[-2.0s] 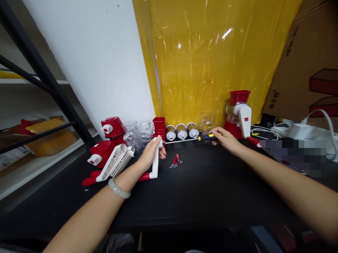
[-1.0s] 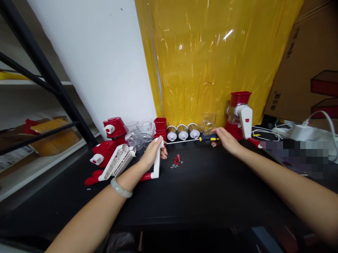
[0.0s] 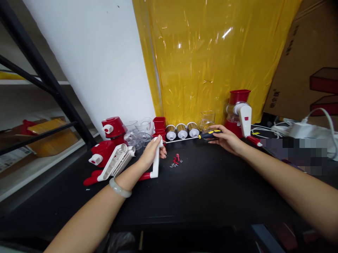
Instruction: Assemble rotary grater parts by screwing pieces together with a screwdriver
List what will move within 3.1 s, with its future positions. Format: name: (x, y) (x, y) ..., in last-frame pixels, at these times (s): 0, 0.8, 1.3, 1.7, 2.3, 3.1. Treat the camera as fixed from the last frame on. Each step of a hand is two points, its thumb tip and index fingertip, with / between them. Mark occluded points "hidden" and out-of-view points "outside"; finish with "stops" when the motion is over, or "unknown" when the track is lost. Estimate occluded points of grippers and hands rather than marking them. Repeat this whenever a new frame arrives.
left hand: (163, 135)/(164, 143) (163, 134)/(164, 143) (163, 135)/(165, 144) (163, 135)/(164, 143) (164, 136)/(159, 141) (167, 147)/(164, 149)

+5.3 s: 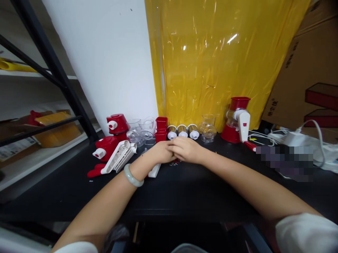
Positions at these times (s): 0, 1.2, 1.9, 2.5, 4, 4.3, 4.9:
right hand: (172, 150)/(165, 150) (207, 137)/(208, 138) (208, 135)/(209, 138) (208, 136)/(209, 138) (207, 136)/(210, 135) (220, 123)/(214, 130) (214, 128)/(216, 131)

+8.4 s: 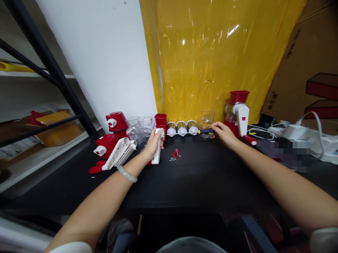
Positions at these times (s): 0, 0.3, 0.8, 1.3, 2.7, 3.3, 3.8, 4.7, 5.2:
right hand: (209, 127)/(212, 130) (212, 125)/(212, 130) (210, 128)/(212, 127) (212, 124)/(212, 129) (213, 124)/(212, 130) (212, 127)/(213, 126) (212, 124)/(212, 130) (212, 125)/(213, 126) (214, 122)/(212, 129)

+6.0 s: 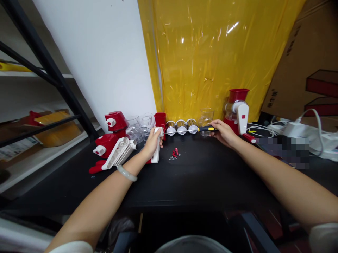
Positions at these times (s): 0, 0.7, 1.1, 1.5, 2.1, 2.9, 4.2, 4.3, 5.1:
right hand: (210, 125)/(212, 126) (207, 127)/(210, 127) (209, 128)/(211, 124) (209, 123)/(209, 129) (209, 128)/(210, 125) (211, 122)/(210, 128) (215, 119)/(213, 124) (215, 119)/(212, 125) (211, 122)/(211, 126)

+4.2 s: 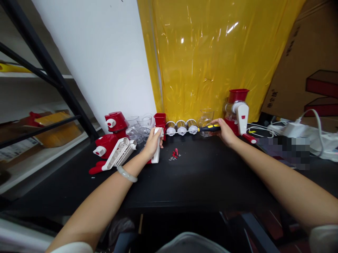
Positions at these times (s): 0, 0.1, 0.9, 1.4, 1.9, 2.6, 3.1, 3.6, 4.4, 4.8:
right hand: (214, 119)/(212, 123) (214, 119)/(211, 125) (210, 122)/(211, 126) (212, 120)/(211, 126) (210, 123)/(210, 126) (213, 120)/(211, 126) (210, 125)/(211, 122) stops

